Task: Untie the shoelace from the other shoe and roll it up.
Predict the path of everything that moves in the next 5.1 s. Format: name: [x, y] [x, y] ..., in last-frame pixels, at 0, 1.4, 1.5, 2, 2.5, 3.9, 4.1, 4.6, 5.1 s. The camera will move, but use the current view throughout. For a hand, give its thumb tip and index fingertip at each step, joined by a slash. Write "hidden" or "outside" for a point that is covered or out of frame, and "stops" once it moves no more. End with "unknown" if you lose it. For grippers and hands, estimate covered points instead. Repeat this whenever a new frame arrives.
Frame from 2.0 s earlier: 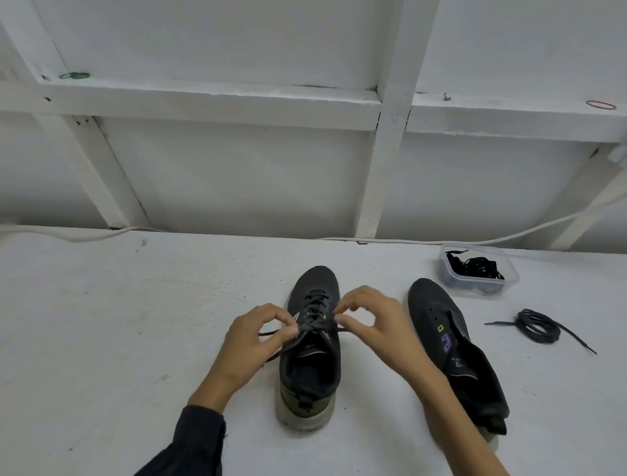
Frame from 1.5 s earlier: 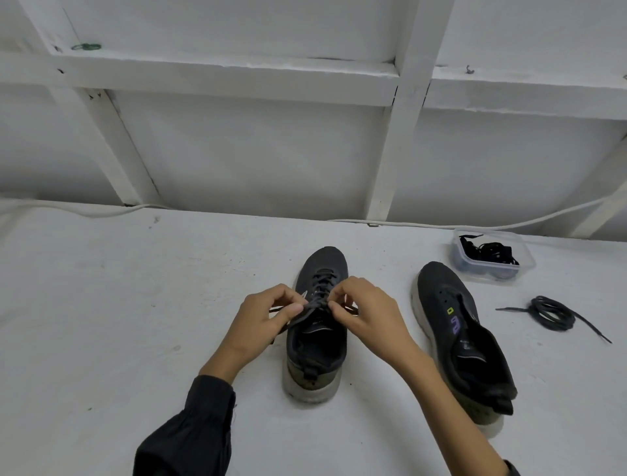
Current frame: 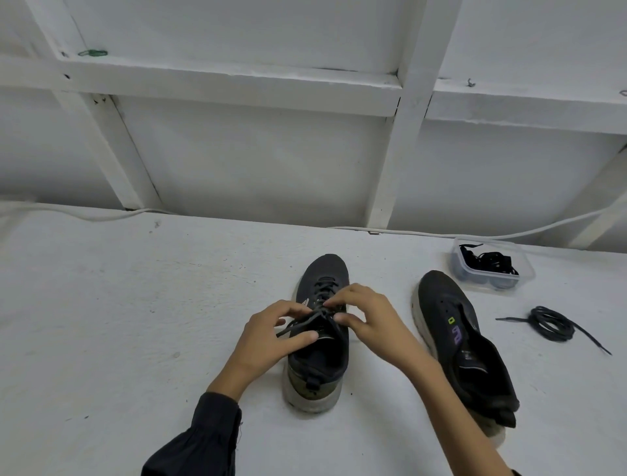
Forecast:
dark grey shoelace: [321, 306] [333, 302] [331, 302] [327, 301] [326, 299] [327, 291] stops
left hand: [317, 332]/[313, 311] [326, 324]/[319, 307] [322, 322]/[319, 305] [312, 313]/[313, 303] [319, 310]/[318, 302] [292, 302]/[288, 282] [323, 321]/[314, 291] [320, 317]/[315, 288] [318, 317]/[313, 290]
right hand: [335, 314]/[323, 306] [363, 261]/[365, 249] [340, 299]/[345, 292] [332, 317]/[333, 311] [332, 309]/[338, 315] [357, 304]/[352, 305] [337, 311]/[337, 318] [333, 289]/[335, 295] [354, 285]/[353, 293]

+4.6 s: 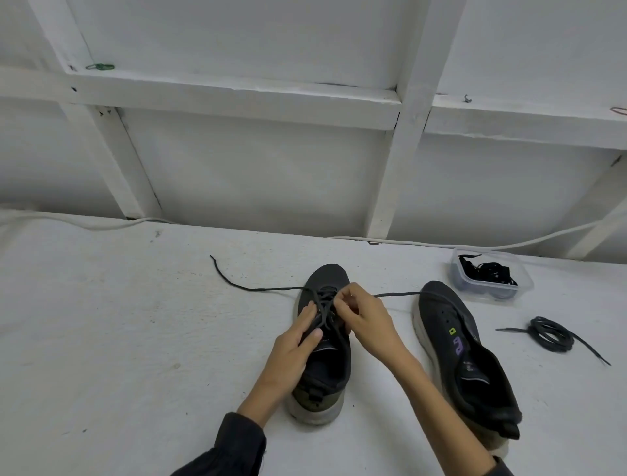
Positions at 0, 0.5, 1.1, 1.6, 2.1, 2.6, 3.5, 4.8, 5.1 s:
left hand: [321, 327]/[316, 298] [320, 328]/[314, 300] [319, 327]/[313, 301] [318, 326]/[312, 301] [318, 326]/[315, 299] [318, 326]/[312, 301] [315, 312]/[314, 316] [279, 282]/[282, 290] [318, 313]/[317, 320]
right hand: [334, 299]/[336, 305] [355, 295]/[355, 303] [360, 288]/[363, 302] [377, 278]/[373, 287] [383, 271]/[380, 283] [396, 270]/[391, 282] [328, 319]/[337, 297] stops

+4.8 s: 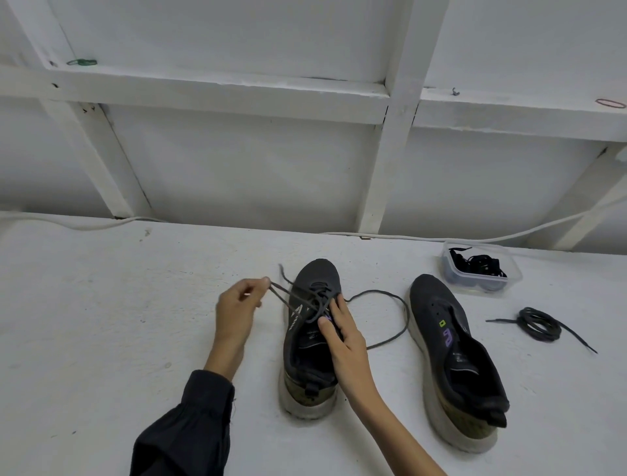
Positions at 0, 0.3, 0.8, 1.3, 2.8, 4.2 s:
left hand: [270, 279]/[272, 287] [309, 308]/[308, 315] [306, 310]/[307, 314] [310, 308]/[310, 314] [325, 319]/[317, 297] [313, 320]/[312, 297]
right hand: [320, 319]/[330, 294] [320, 319]/[330, 293] [320, 317]/[330, 293] [321, 317]/[329, 293] [325, 312]/[325, 316] [338, 288]/[337, 298]

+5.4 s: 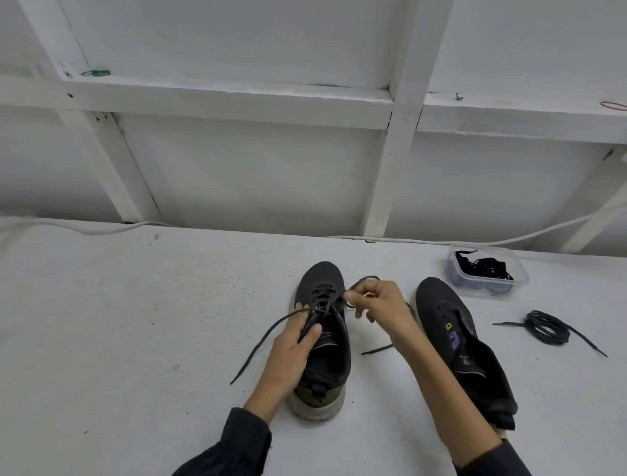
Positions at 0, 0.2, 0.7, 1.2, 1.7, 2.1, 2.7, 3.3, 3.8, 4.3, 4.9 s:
dark grey shoelace: [331, 299] [335, 298] [341, 297] [357, 299] [347, 298] [344, 296] [342, 297] [341, 299] [339, 300] [331, 300] [320, 295]
left hand: [319, 323]/[314, 303] [323, 321]/[315, 299] [324, 322]/[314, 299] [319, 324]/[307, 301] [313, 312]/[317, 312] [311, 287]/[306, 290] [312, 297]/[305, 308] [318, 296]/[310, 310] [323, 304]/[314, 313] [315, 305]/[310, 314] [277, 268]/[278, 280]
right hand: [345, 294]/[349, 303] [359, 276]/[360, 287] [367, 267]/[367, 281] [394, 258]/[392, 271] [341, 310]/[333, 308] [326, 312]/[331, 295] [327, 313]/[330, 299] [325, 317]/[333, 296] [324, 317]/[330, 296] [323, 317]/[333, 296] [325, 321]/[336, 297]

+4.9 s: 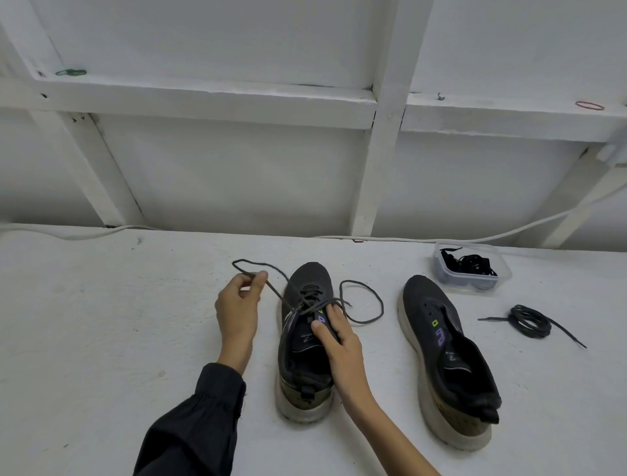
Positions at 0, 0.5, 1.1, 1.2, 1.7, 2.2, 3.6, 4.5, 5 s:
dark grey shoelace: [308, 295] [308, 295] [306, 295] [307, 295] [309, 295] [309, 295] [329, 295] [338, 294] [347, 293]
left hand: [263, 270]/[264, 282] [252, 267]/[256, 279] [265, 268]/[264, 274] [276, 276]/[273, 283] [317, 324]/[304, 296] [311, 321]/[307, 295] [311, 322]/[300, 295] stops
right hand: [313, 321]/[324, 298] [313, 320]/[326, 297] [311, 317]/[325, 297] [313, 319]/[326, 298] [319, 306]/[317, 309] [323, 291]/[323, 294] [336, 277]/[339, 279] [360, 260]/[359, 267] [368, 255]/[367, 267]

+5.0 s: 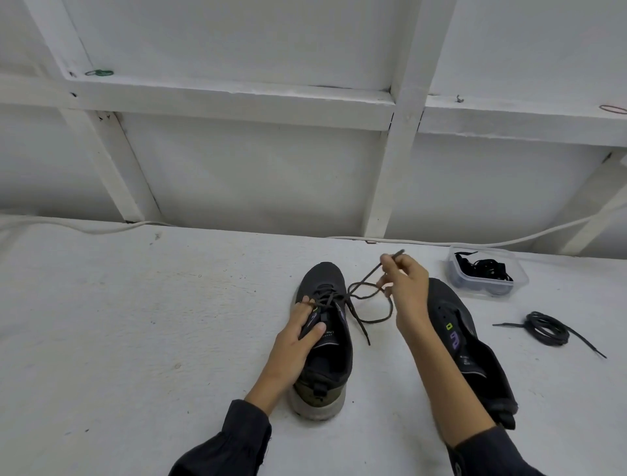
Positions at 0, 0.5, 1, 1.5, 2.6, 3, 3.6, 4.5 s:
dark grey shoelace: [361, 293] [360, 292] [360, 291] [354, 291] [346, 291] [343, 290] [337, 291] [327, 290]
left hand: [323, 322]/[313, 294] [324, 322]/[313, 294] [314, 307]/[315, 307] [312, 281]/[310, 286] [300, 277]/[297, 287] [295, 268]/[291, 280] [317, 295]/[311, 301] [312, 282]/[303, 294]
right hand: [383, 256]/[381, 267] [371, 266]/[369, 276] [330, 306]/[337, 295] [328, 312]/[339, 291] [326, 312]/[337, 292] [327, 316]/[339, 294] [327, 313]/[337, 293] [329, 319]/[323, 313]

